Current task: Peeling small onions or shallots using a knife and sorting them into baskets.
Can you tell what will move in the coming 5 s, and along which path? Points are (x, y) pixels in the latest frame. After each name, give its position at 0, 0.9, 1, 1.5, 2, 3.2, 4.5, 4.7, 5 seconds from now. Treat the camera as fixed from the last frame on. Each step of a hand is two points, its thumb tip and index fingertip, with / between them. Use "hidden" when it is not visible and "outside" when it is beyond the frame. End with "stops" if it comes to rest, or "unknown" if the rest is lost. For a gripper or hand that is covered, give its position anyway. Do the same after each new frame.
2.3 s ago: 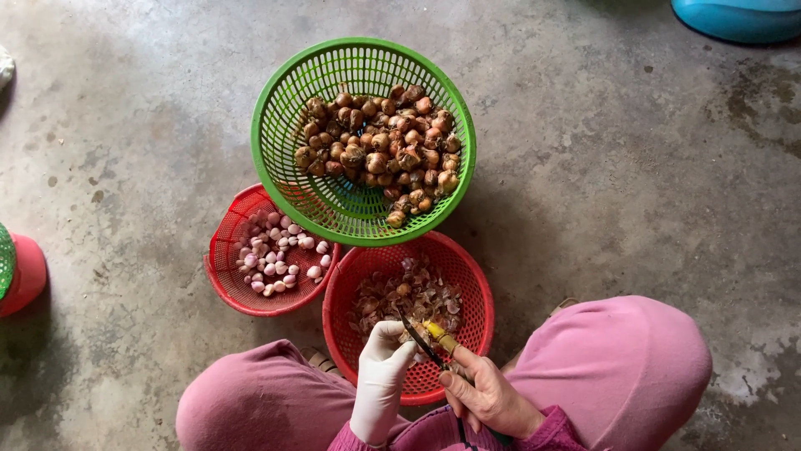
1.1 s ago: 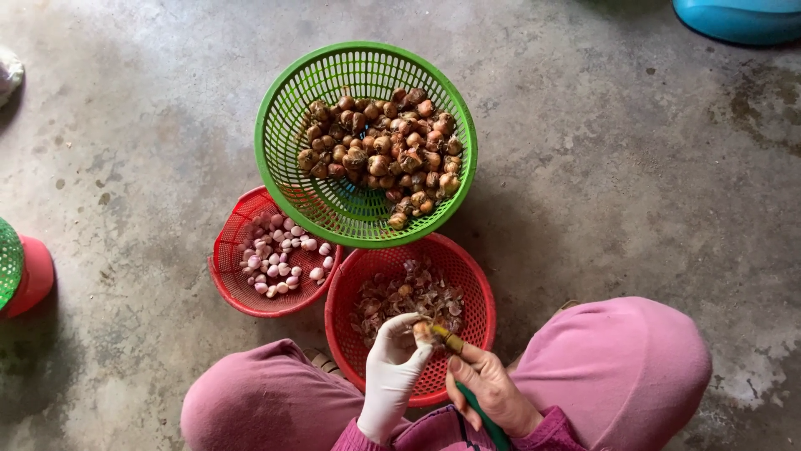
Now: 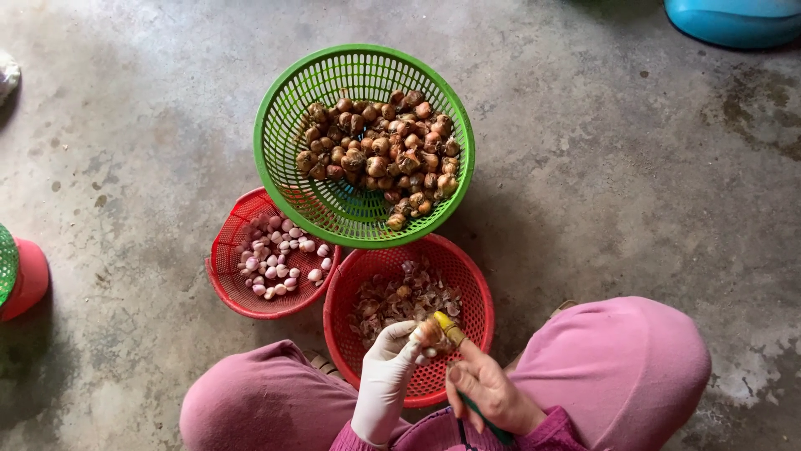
green-handled knife: (456, 378) (450, 359) (453, 356) (458, 370) (454, 377) (450, 371) (457, 372) (467, 357) (449, 378)
small shallot: (427, 333) (421, 342) (426, 338) (423, 339) (417, 343) (413, 333) (419, 337) (411, 336) (422, 336)
right hand: (454, 366)/(434, 329) (446, 366)/(432, 336) (451, 364)/(435, 335) (460, 359)/(437, 324) (452, 367)/(433, 341) (443, 366)/(429, 331) (459, 355)/(439, 331) (465, 339)/(456, 309) (448, 365)/(432, 327)

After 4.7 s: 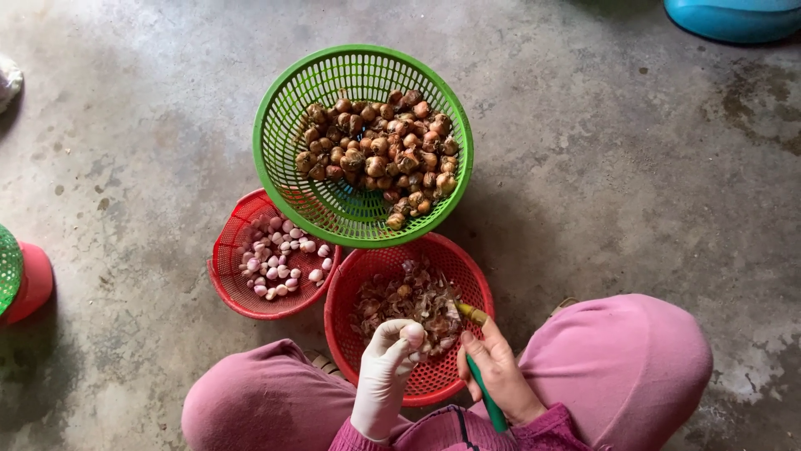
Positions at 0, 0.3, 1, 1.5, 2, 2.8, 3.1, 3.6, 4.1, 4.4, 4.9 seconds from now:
green-handled knife: (468, 355) (450, 376) (450, 375) (444, 362) (451, 368) (455, 372) (445, 369) (449, 379) (450, 377) (447, 357) (461, 367)
left hand: (411, 338)/(413, 326) (417, 338)/(419, 321) (420, 341)/(417, 324) (419, 342)/(410, 323) (417, 336)/(414, 326) (428, 346)/(422, 313) (426, 346)/(420, 308) (422, 346)/(417, 315) (424, 349)/(417, 316) (427, 351)/(418, 317) (419, 339)/(423, 315)
right hand: (466, 336)/(457, 307) (449, 363)/(433, 325) (445, 363)/(430, 323) (439, 366)/(431, 332) (449, 359)/(431, 334) (452, 358)/(432, 331) (446, 365)/(434, 321) (450, 368)/(431, 333) (449, 367)/(431, 332) (447, 363)/(428, 336) (455, 352)/(441, 320)

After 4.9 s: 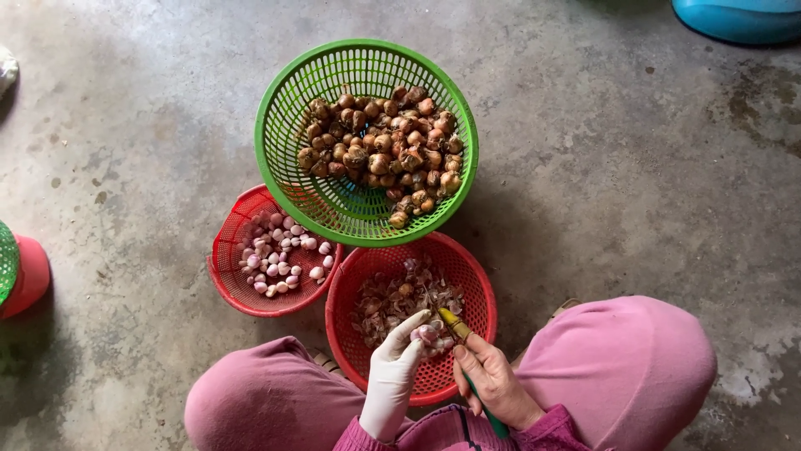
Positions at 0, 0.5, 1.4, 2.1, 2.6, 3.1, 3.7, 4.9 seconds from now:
green-handled knife: (462, 366) (448, 354) (453, 375) (464, 383) (500, 393) (472, 372) (501, 341) (448, 368)
small shallot: (423, 335) (424, 336) (422, 334) (427, 338) (444, 365) hidden hidden hidden
small shallot: (405, 289) (405, 289) (405, 289) (405, 289) (405, 289) (405, 289) (412, 288) (413, 337)
left hand: (420, 337)/(423, 313) (427, 342)/(419, 318) (411, 337)/(416, 313) (427, 344)/(430, 317) (433, 376)/(449, 341) (314, 280)/(281, 261) (409, 291)/(409, 284) (416, 350)/(410, 333)
right hand: (456, 351)/(442, 318) (444, 359)/(431, 332) (452, 364)/(428, 335) (465, 370)/(442, 340) (502, 371)/(486, 332) (462, 347)/(438, 322) (500, 328)/(479, 291) (445, 376)/(433, 339)

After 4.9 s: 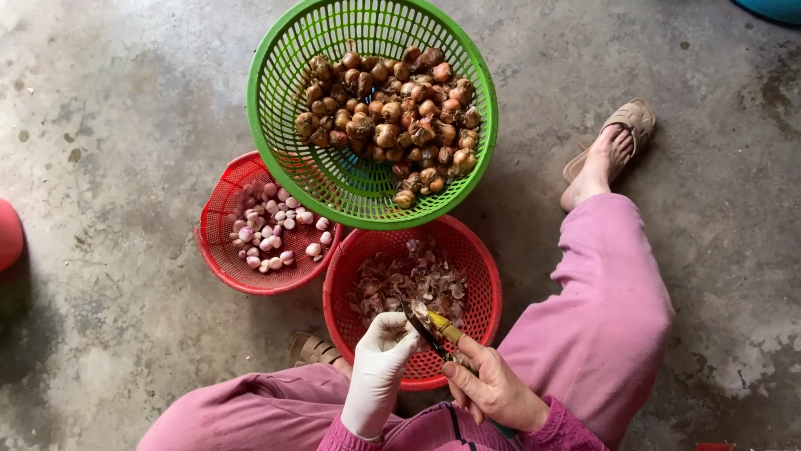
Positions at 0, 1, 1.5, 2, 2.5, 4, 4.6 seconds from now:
small shallot: (414, 326) (417, 330) (413, 326) (411, 328) (432, 346) (432, 339) (432, 332)
left hand: (417, 339)/(411, 321) (423, 344)/(419, 316) (414, 337)/(411, 312) (418, 337)/(410, 323) (432, 353)/(427, 338) (428, 345)/(428, 326) (429, 344)/(425, 322)
right hand: (446, 368)/(434, 327) (448, 366)/(434, 326) (453, 358)/(438, 319) (443, 372)/(428, 330) (448, 357)/(439, 321) (460, 365)/(438, 317) (467, 354)/(442, 325)

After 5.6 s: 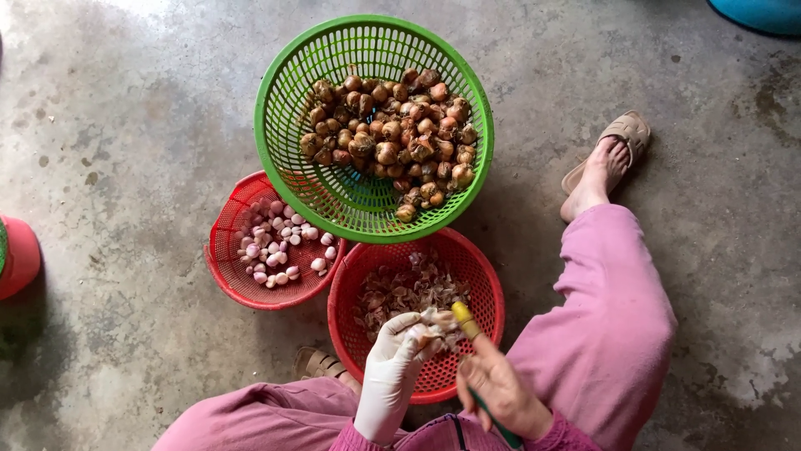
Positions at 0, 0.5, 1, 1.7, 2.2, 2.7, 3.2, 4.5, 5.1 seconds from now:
green-handled knife: (468, 382) (457, 357) (449, 363) (455, 374) (473, 363) (450, 371) (453, 376) (479, 395) (438, 367)
small shallot: (423, 333) (430, 336) (426, 329) (422, 336) (407, 335) (426, 328) (427, 331) (451, 344) (397, 339)
left hand: (413, 338)/(415, 317) (425, 343)/(424, 323) (421, 340)/(416, 322) (424, 344)/(418, 321) (412, 340)/(419, 315) (421, 338)/(432, 305) (425, 345)/(423, 318) (458, 363)/(440, 333) (397, 349)/(383, 329)
right hand: (464, 364)/(460, 308) (455, 365)/(438, 333) (452, 369)/(440, 328) (456, 367)/(434, 334) (469, 349)/(448, 324) (450, 371)/(435, 332) (454, 364)/(433, 332) (482, 393)/(460, 346) (436, 367)/(418, 331)

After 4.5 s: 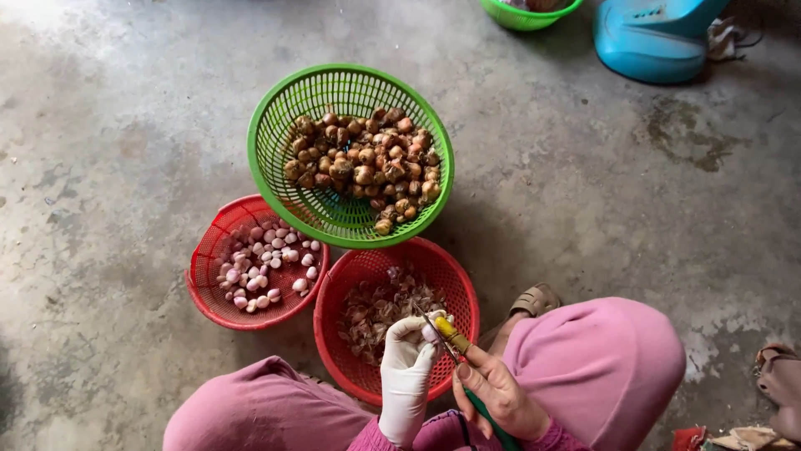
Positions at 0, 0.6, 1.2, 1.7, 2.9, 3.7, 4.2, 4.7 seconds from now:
green-handled knife: (459, 373) (421, 357) (425, 362) (449, 340) (411, 249) (436, 271) (413, 294) (410, 290)
small shallot: (432, 332) (382, 331) hidden hidden hidden hidden hidden hidden
small brown shallot: hidden hidden hidden (397, 218) (369, 263) (378, 275) stops
left hand: (439, 349)/(421, 323) (383, 339)/(368, 325) (327, 256)/(315, 236) (400, 233)/(406, 221) (366, 270)/(366, 251) (382, 284)/(378, 261) (379, 285)/(370, 263) (384, 287)/(369, 267)
right hand: (462, 369)/(439, 334) (419, 357)/(401, 328) (425, 357)/(408, 328) (451, 336)/(433, 308) (409, 234)/(411, 252) (422, 254)/(400, 227) (411, 299)/(389, 265) (408, 296)/(385, 266)

